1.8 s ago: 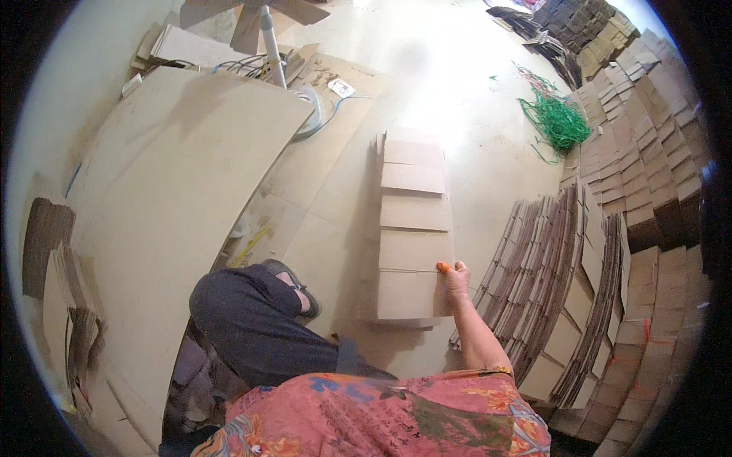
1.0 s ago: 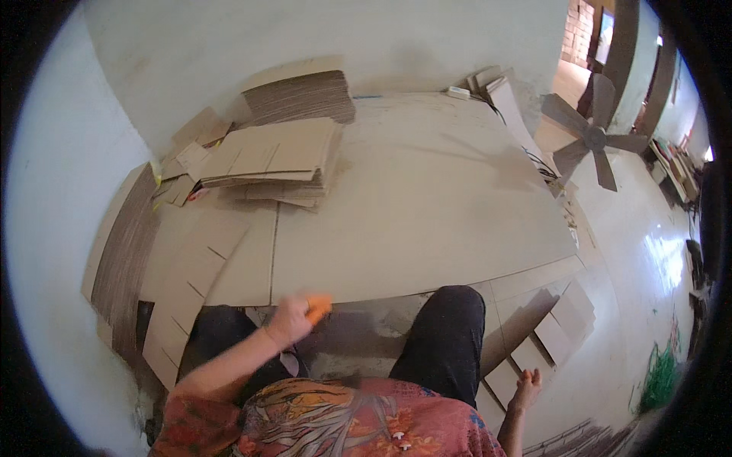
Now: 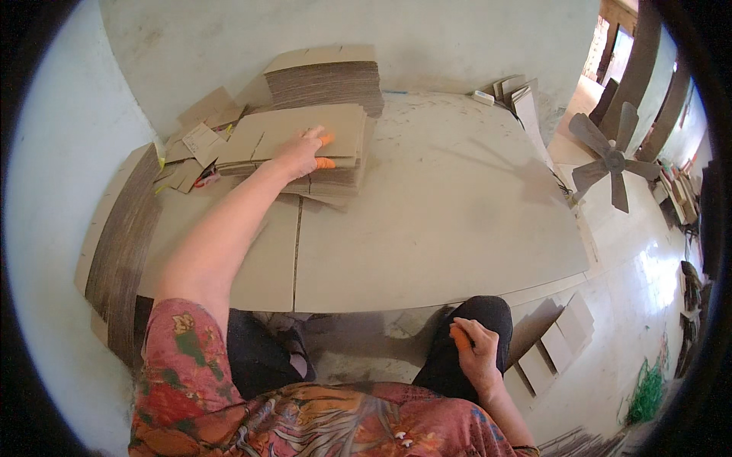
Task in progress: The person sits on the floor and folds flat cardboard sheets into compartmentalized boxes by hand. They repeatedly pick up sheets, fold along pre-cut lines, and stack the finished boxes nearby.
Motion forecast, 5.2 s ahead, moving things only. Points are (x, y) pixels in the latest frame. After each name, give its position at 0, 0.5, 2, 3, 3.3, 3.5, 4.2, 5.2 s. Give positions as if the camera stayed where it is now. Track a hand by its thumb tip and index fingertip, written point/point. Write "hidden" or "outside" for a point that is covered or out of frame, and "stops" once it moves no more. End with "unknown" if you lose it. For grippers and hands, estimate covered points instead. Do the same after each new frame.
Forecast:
short two-slot cardboard sheet: (293, 135) (306, 127) (394, 237) (369, 272) (360, 270) (354, 261) (365, 249) (456, 228)
long slotted cardboard strip: hidden hidden (236, 354) (317, 356) (324, 356) (326, 348) (330, 346) (386, 323)
long slotted cardboard strip: hidden hidden hidden (193, 291) (192, 305) (192, 321) (221, 333) (343, 289)
left hand: (327, 158)/(326, 137) (321, 144)/(323, 139) (303, 276)/(286, 274) (299, 264)/(291, 258) (229, 269)/(219, 266) (224, 253)/(217, 254) (293, 235)/(285, 236) (327, 181)/(319, 174)
right hand: (453, 330)/(455, 323) (450, 328)/(452, 319) (463, 334)/(467, 320) (431, 323)/(433, 320) (429, 325)/(429, 320) (430, 324)/(428, 319) (446, 328)/(443, 323) (505, 293)/(502, 295)

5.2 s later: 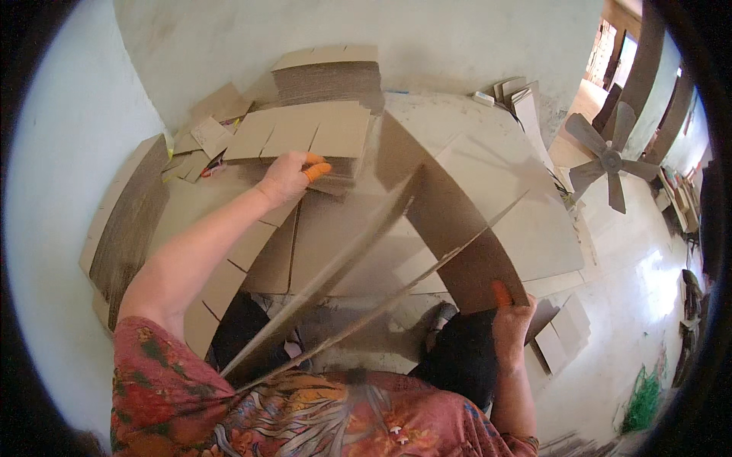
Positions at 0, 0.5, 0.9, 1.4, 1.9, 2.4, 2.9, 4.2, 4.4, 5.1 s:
short two-slot cardboard sheet: (448, 217) (485, 197) (489, 145) (489, 145) (489, 145) (513, 211) (498, 204) (493, 170) stops
long slotted cardboard strip: (377, 306) (395, 280) (407, 272) (407, 272) (407, 272) (397, 274) (417, 294) (395, 268) stops
long slotted cardboard strip: (337, 268) (381, 233) (349, 290) (374, 239) (379, 231) (373, 248) (382, 249) (346, 212) stops
short two-slot cardboard sheet: (300, 131) (304, 127) (444, 190) (519, 159) (480, 206) (477, 219) (461, 232) (452, 195) stops
short two-slot cardboard sheet: hidden hidden (305, 128) (305, 128) (305, 128) (305, 128) (305, 128) (303, 118) (359, 142) (270, 103)
left hand: (329, 169)/(322, 163) (322, 144)/(325, 138) (396, 244)/(424, 226) (319, 253)/(328, 245) (317, 247)/(322, 228) (401, 217)/(395, 199) (401, 205)/(388, 204) (322, 132)/(325, 120) (343, 171)/(356, 153) (263, 123)/(264, 118)
right hand: (496, 284)/(493, 286) (510, 241)/(519, 239) (517, 230)/(504, 219) (564, 264)/(568, 253) (522, 275)/(525, 267) (503, 289)/(505, 282) (493, 292)/(498, 286) (497, 232)/(491, 214) (466, 211)/(446, 204) (457, 235)/(432, 233)

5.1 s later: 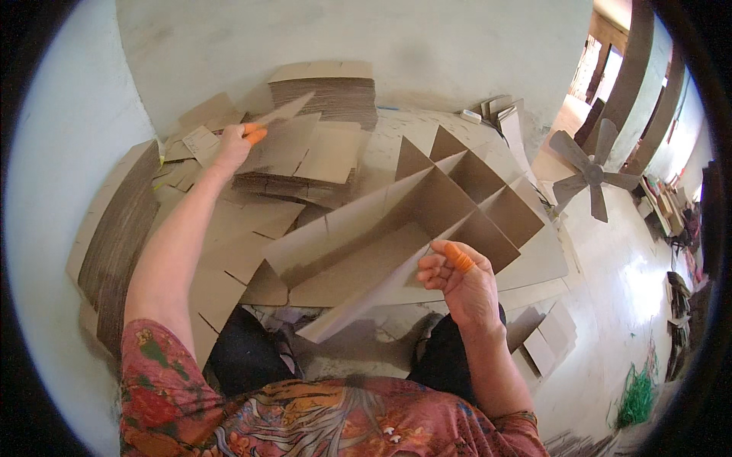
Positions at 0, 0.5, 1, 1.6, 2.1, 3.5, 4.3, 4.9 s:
short two-slot cardboard sheet: (486, 185) (486, 185) (486, 185) (502, 199) (495, 197) hidden (505, 185) (502, 181)
long slotted cardboard strip: (400, 274) (400, 274) (400, 274) (399, 284) (416, 290) (377, 270) (383, 279) (404, 277)
long slotted cardboard strip: (360, 217) (360, 217) (360, 217) (366, 260) (367, 244) (339, 230) (344, 226) (359, 235)
short two-slot cardboard sheet: (452, 206) hidden hidden (513, 237) (474, 217) hidden (491, 203) (471, 201)
short two-slot cardboard sheet: (274, 117) (456, 151) (448, 197) (442, 218) (436, 229) hidden hidden (448, 217)
short two-slot cardboard sheet: (280, 149) (280, 149) (280, 149) (280, 149) (280, 149) (436, 177) (413, 214) (399, 237)
left hand: (267, 136)/(268, 131) (323, 252)/(316, 211) (281, 269)/(280, 257) (286, 285)/(285, 285) (282, 279)/(281, 272) (343, 302)/(342, 272) (322, 283)/(315, 261) (327, 279)/(326, 271)
right hand: (456, 245)/(434, 244) (514, 238)/(515, 224) (501, 270)/(502, 262) (479, 275)/(481, 263) (479, 291)/(485, 279) (497, 272)/(501, 254) (483, 299)/(495, 284) (465, 305)/(471, 294)

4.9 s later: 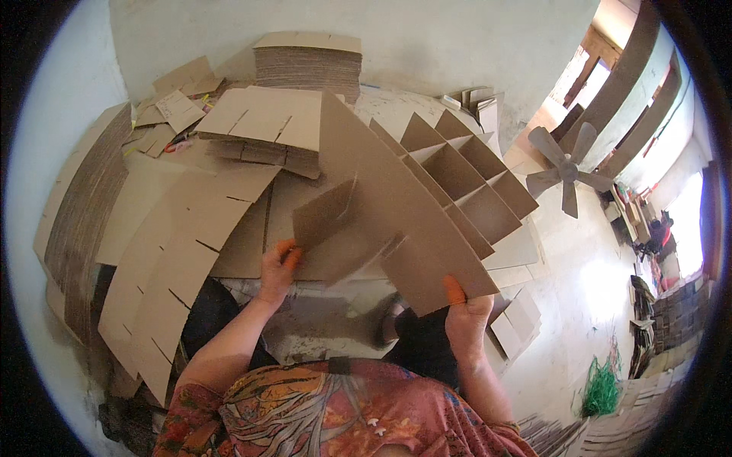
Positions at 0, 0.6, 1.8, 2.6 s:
short two-slot cardboard sheet: (487, 162) (493, 163) (590, 160) (526, 318)
long slotted cardboard strip: (383, 251) (425, 232) (561, 283) (485, 357)
long slotted cardboard strip: (337, 206) (387, 176) (569, 263) (492, 341)
short two-slot cardboard sheet: (460, 177) (467, 180) (582, 222) (506, 336)
short two-slot cardboard sheet: (432, 192) (434, 201) (547, 293) (485, 356)
short two-slot cardboard sheet: (395, 206) (381, 232) (521, 359) (464, 377)
left hand: (299, 252)/(298, 243) (297, 253)/(295, 237) (344, 323)/(348, 311) (309, 331)/(315, 327)
right hand: (446, 281)/(452, 270) (426, 288)/(428, 287) (547, 345)/(564, 315) (447, 359)/(457, 352)

